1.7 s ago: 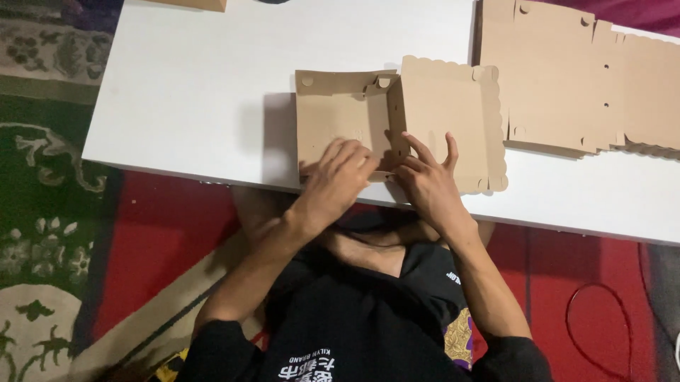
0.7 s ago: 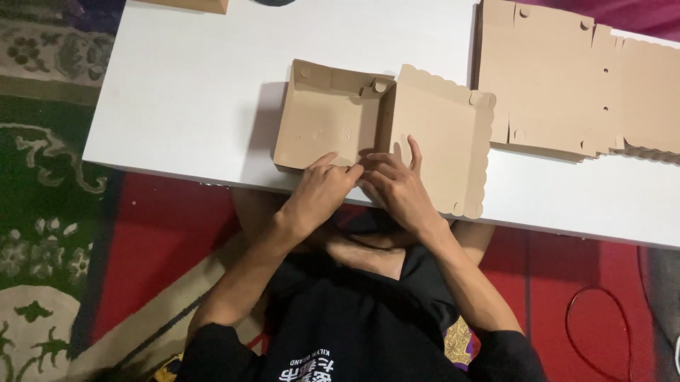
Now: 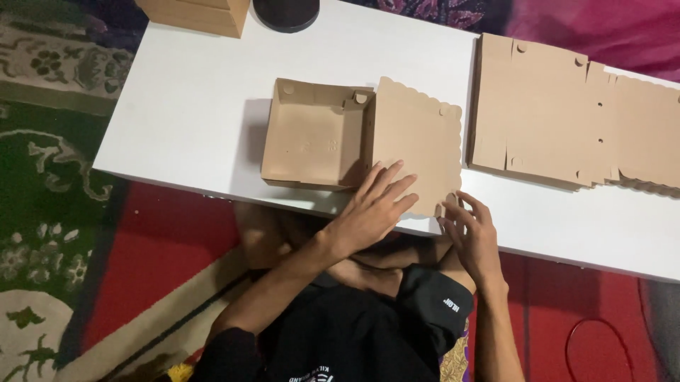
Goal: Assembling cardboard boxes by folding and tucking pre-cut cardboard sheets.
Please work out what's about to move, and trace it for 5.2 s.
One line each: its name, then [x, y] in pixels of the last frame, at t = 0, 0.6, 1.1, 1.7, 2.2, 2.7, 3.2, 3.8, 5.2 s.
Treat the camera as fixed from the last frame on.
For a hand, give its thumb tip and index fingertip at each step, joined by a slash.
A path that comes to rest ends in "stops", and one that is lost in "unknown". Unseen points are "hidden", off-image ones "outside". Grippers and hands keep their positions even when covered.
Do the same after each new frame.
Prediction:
brown cardboard box with scalloped lid: [369, 143] [361, 132] [348, 129] [339, 139] [330, 145] [325, 145] [321, 141] stops
left hand: [394, 214]/[413, 195] [393, 192]/[395, 189] [380, 180]/[388, 178] [375, 187]/[385, 185] [422, 196]/[421, 199] [412, 188]/[408, 197] [406, 189]/[402, 197] [407, 188]/[405, 192] [409, 196]/[405, 198]
right hand: [443, 222]/[444, 205] [447, 203]/[452, 196] [430, 179]/[431, 179] [423, 198]/[422, 192] [419, 202]/[422, 200] [418, 200]/[423, 204] [417, 202]/[418, 205] [412, 195]/[414, 198] [419, 197]/[431, 202]

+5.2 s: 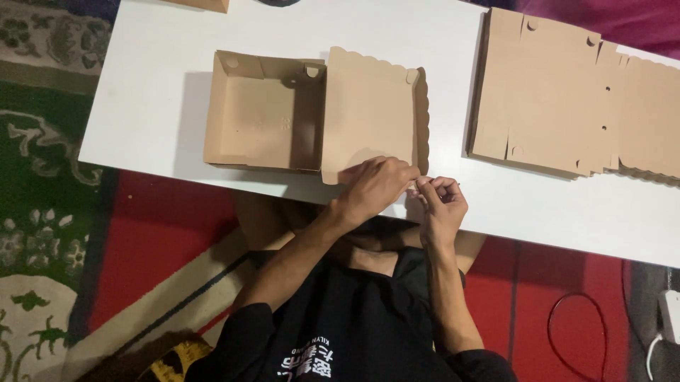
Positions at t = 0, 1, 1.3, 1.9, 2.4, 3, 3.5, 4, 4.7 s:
brown cardboard box with scalloped lid: [322, 116] [324, 116] [323, 114] [325, 114] [325, 115] [326, 114] [323, 114] [326, 114] [350, 141]
left hand: [409, 178]/[405, 181] [413, 176]/[412, 177] [413, 171]/[417, 168] [412, 185]/[414, 176] [413, 181]/[407, 181] [412, 177]/[407, 176] [407, 178]/[405, 178] [411, 184]/[409, 183] [416, 233]/[414, 229]
right hand: [420, 179]/[432, 184] [424, 177]/[436, 182] [419, 183]/[436, 177] [420, 178]/[434, 173] [417, 184]/[418, 185] [417, 182]/[417, 181] [413, 184]/[413, 183] [416, 190]/[418, 188] [446, 126]/[446, 124]

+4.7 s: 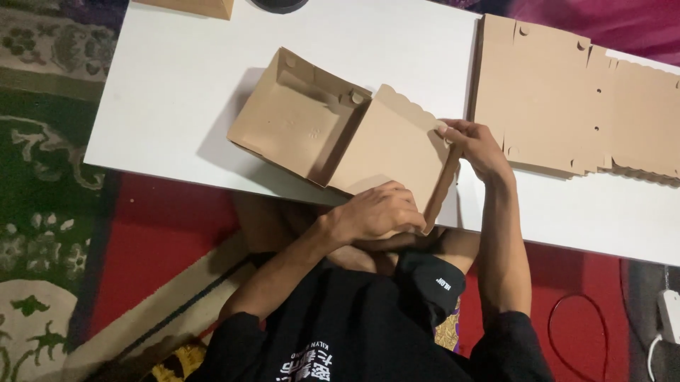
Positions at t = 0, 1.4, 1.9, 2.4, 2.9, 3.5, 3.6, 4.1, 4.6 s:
brown cardboard box with scalloped lid: [348, 142] [367, 88] [367, 81] [369, 78] [375, 77] [375, 78] [375, 78] [365, 81] [380, 100]
left hand: [415, 230]/[412, 228] [349, 181]/[343, 175] [349, 172]/[341, 171] [335, 160]/[327, 162] [340, 170]/[337, 166] [342, 169]/[339, 167] [343, 169]/[339, 168] [330, 167]/[327, 164] [318, 180]/[320, 174]
right hand: [441, 127]/[442, 126] [382, 164]/[382, 172] [359, 173]/[358, 185] [349, 172]/[349, 181] [347, 167]/[349, 179] [347, 170]/[345, 177] [346, 169]/[345, 177] [345, 167]/[349, 150] [322, 175]/[328, 172]

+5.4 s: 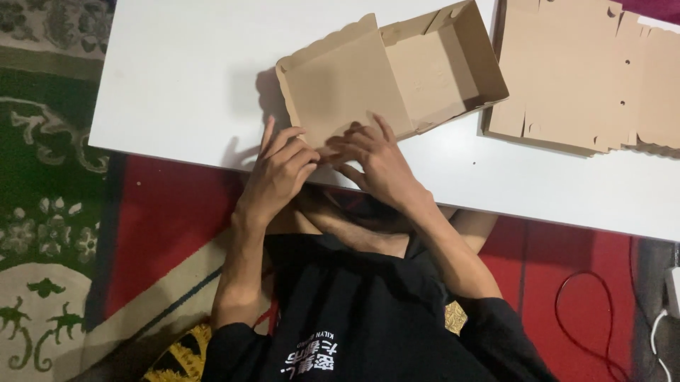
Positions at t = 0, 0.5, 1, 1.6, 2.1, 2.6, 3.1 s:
brown cardboard box with scalloped lid: [393, 82] [379, 100] [410, 102] [399, 110] stops
left hand: [312, 166]/[313, 159] [272, 134]/[275, 135] [304, 146]/[309, 145] [293, 154]/[299, 148] [292, 152]/[292, 152] [291, 150]/[293, 149] [294, 150]/[296, 147]
right hand: [334, 167]/[337, 158] [416, 172]/[424, 171] [390, 138]/[420, 109] [306, 156]/[310, 145] [301, 151]/[306, 150] stops

